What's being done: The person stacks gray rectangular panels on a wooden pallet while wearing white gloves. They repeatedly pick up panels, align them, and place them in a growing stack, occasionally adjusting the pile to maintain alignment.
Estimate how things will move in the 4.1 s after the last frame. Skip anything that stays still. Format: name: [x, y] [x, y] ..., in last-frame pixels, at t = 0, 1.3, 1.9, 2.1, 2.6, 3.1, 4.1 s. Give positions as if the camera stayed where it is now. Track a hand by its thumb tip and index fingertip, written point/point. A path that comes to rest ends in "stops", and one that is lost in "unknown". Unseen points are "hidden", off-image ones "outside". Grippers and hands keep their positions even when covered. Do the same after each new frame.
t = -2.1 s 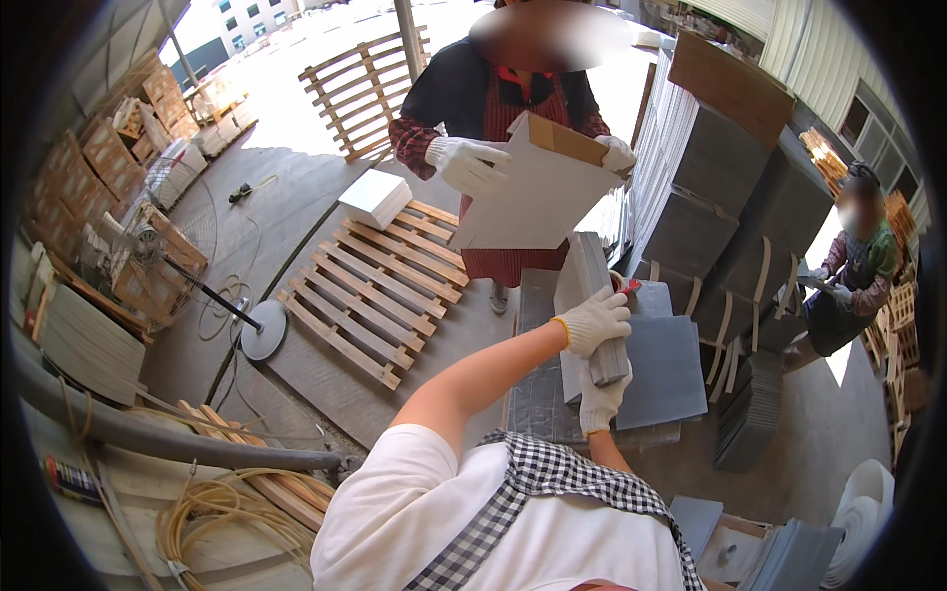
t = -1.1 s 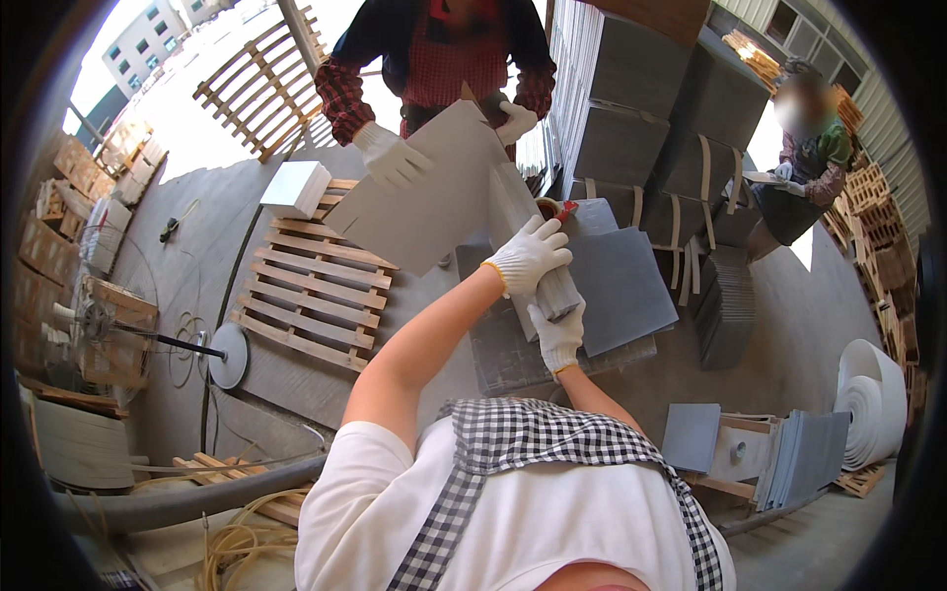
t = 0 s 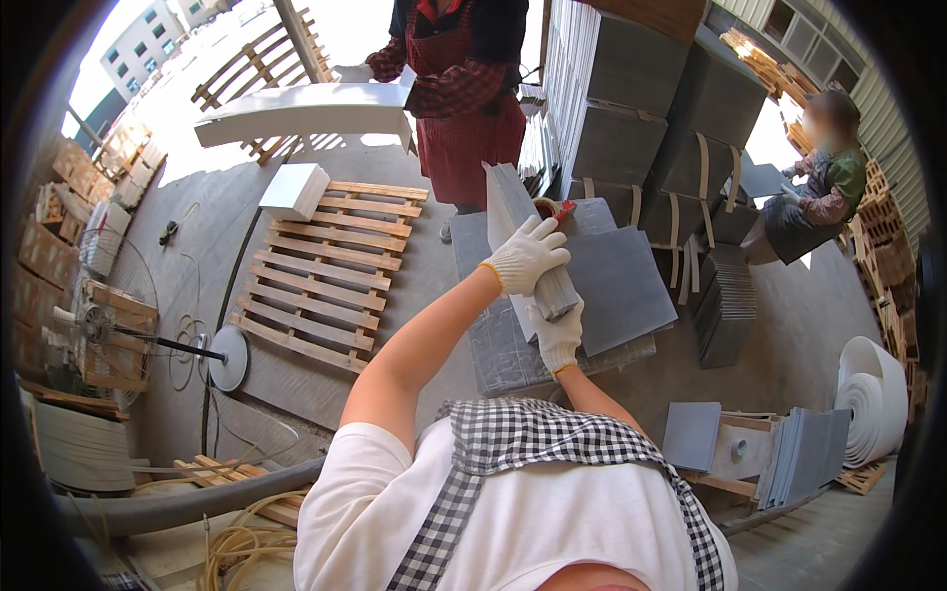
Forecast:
plastic-wrapped bundle of gray panels: [527, 241] [541, 277] hidden hidden hidden [487, 249] [536, 255]
white cardboard box: [308, 115] [308, 115] [308, 115] [544, 193] [489, 212] [480, 256] [517, 271]
left hand: [534, 280]/[561, 262] [458, 124]/[412, 71] [498, 48]/outside [548, 86]/[565, 9] [513, 172]/[520, 138] [512, 270]/[508, 248] [523, 290]/[526, 260]
right hand: [530, 304]/[567, 291] [530, 307]/[568, 291] [525, 307]/[555, 287] [535, 304]/[569, 288] [522, 323]/[550, 296] [520, 356]/[535, 337] [554, 306]/[568, 275]

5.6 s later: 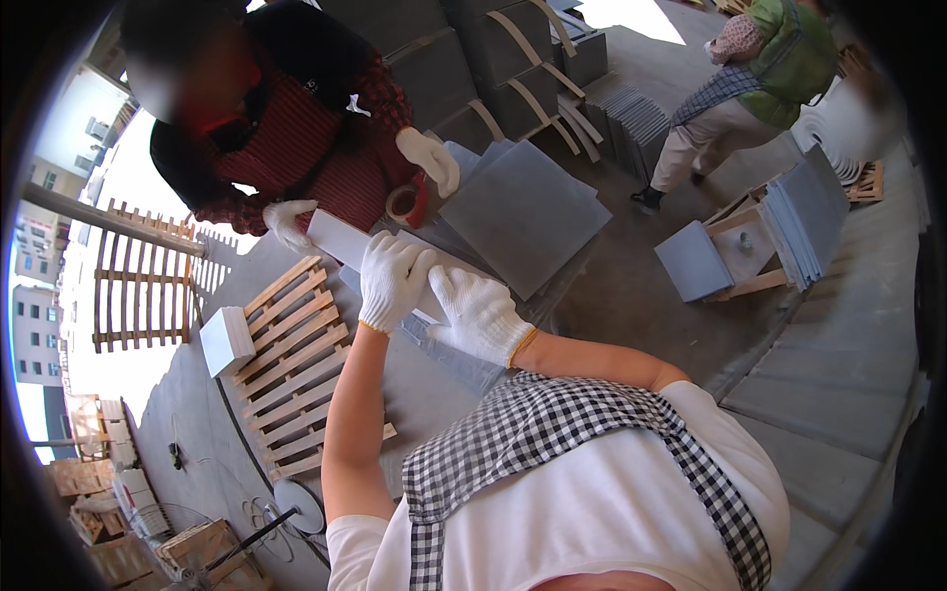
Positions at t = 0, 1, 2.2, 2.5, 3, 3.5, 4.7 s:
white cardboard box: [397, 270] [391, 275] [406, 272] [410, 270] [417, 272] [417, 273] [410, 260]
left hand: [429, 259]/[424, 262] [316, 221]/[324, 213] [322, 212]/[335, 208] [323, 211]/[335, 207] [324, 211]/[333, 202] [321, 212]/[332, 205] [300, 211]/[324, 205]
right hand: [436, 329]/[438, 269] [435, 324]/[414, 278] [444, 321]/[468, 280] [444, 321]/[470, 280] [459, 324]/[483, 286] [554, 361]/[567, 352] [433, 305]/[469, 261]

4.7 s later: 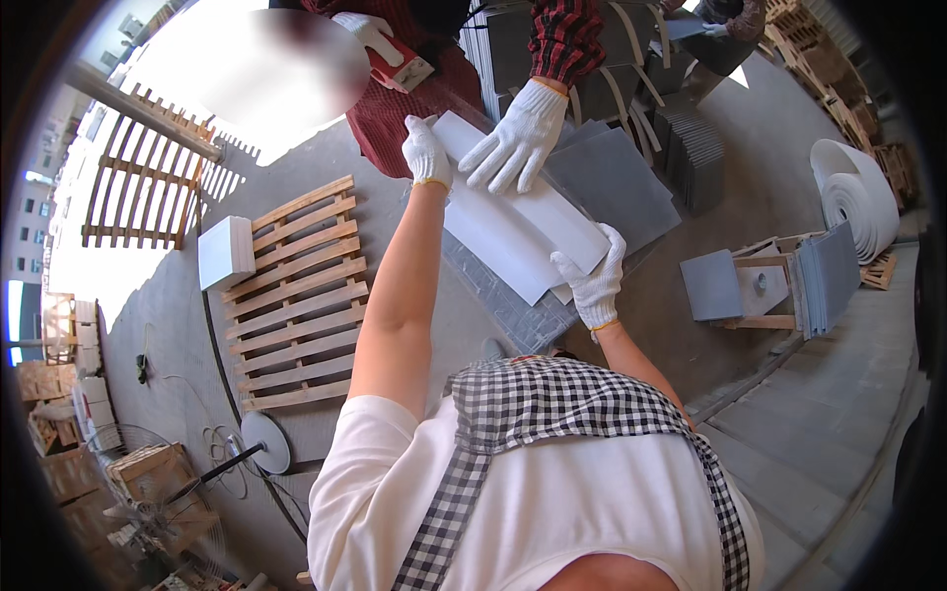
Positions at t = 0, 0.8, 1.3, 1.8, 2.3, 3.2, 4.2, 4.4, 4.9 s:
plastic-wrapped bundle of gray panels: hidden hidden hidden hidden hidden [489, 177] [484, 207] [481, 203] hidden
white cardboard box: [511, 207] [517, 225] [505, 214] [500, 227] [485, 241] [485, 192] [484, 209] [479, 211] [499, 219]
left hand: [410, 118]/[433, 122] [557, 185]/[534, 182] [586, 243]/[575, 235] [583, 243]/[572, 227] [543, 264]/[464, 251] [489, 274]/[512, 271] [476, 229]/[476, 233] [479, 220]/[478, 228] [475, 211]/[468, 224]
right hand: [551, 257]/[599, 227] [553, 259]/[597, 227] [552, 275]/[581, 234] [547, 260]/[519, 267] [541, 260]/[523, 261] [542, 263]/[563, 233] [543, 261]/[543, 236] [541, 254]/[548, 218] [541, 276]/[527, 256]

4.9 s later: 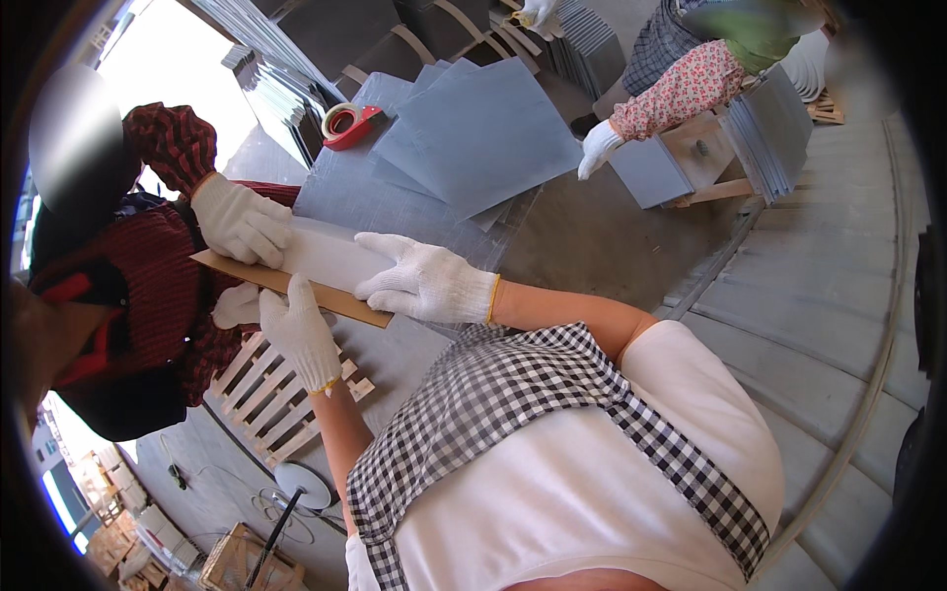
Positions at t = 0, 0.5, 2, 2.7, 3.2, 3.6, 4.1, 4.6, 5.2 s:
white cardboard box: [318, 269] [328, 267] [304, 251] [317, 254] [331, 242] [336, 240] [335, 233] [342, 238] [342, 230]
left hand: [293, 275]/[298, 286] [320, 234]/[305, 235] [232, 224]/[234, 208] [228, 211]/[242, 199] [230, 208]/[243, 194] stops
right hand: [383, 307]/[362, 291] [378, 304]/[360, 251] [374, 291]/[352, 251] [392, 299]/[411, 215] [402, 286]/[419, 235] [403, 288]/[418, 237] [409, 288]/[422, 237] [484, 289]/[492, 260] [416, 294]/[443, 216]

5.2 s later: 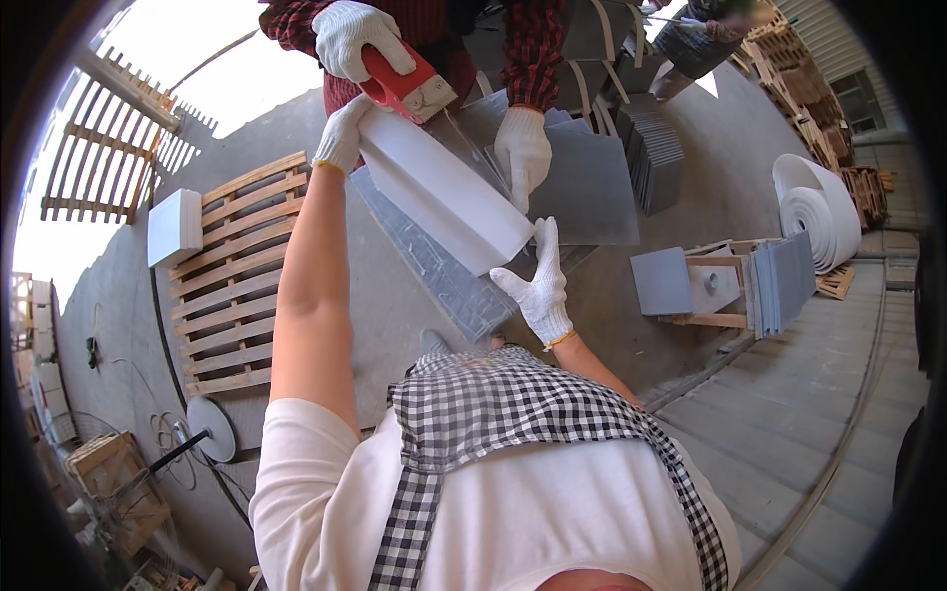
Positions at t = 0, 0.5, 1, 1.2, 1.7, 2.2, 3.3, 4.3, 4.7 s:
white cardboard box: [444, 189] [448, 195] [416, 183] [423, 181] [420, 189] [426, 191] [390, 250] [373, 269] [305, 237]
left hand: [365, 99]/[380, 101] [348, 94]/[377, 98] [522, 207]/[508, 189] [527, 209]/[504, 201] [498, 194]/[416, 156] [501, 205]/[398, 194] [388, 299]/[375, 315] [342, 311]/[357, 323] [259, 268]/[275, 282]
right hand: [496, 271]/[551, 220] [473, 237]/[543, 198] [486, 228]/[540, 196] [491, 222]/[536, 196] [477, 232]/[523, 197] [533, 217]/[506, 200] [454, 232]/[470, 223] [423, 260]/[435, 256] [367, 230]/[378, 244]

